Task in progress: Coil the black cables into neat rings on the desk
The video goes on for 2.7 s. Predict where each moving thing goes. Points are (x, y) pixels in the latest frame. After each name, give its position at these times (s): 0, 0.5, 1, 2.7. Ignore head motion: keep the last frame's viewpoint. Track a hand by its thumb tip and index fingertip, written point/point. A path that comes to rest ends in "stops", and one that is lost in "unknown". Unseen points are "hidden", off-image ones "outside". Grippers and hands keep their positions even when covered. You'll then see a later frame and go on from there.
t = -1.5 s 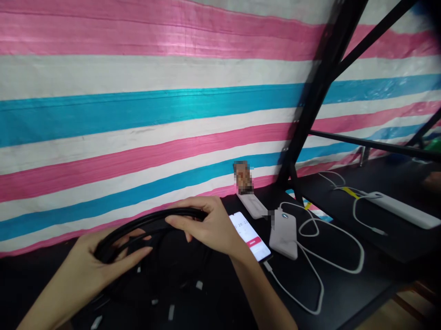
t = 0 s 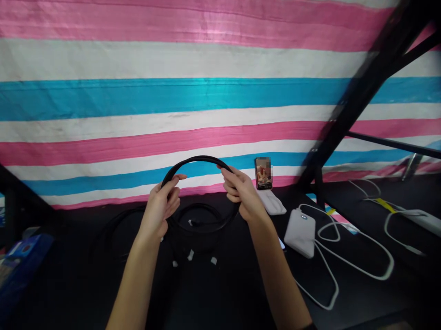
coiled black cable: (201, 192) (206, 167) (198, 177) (195, 226)
left hand: (181, 176)/(187, 177) (187, 178)/(181, 172) (183, 177)/(177, 181) (184, 199)/(176, 200)
right hand: (222, 170)/(220, 171) (239, 164)/(231, 167) (219, 176)/(221, 163) (214, 219)/(213, 209)

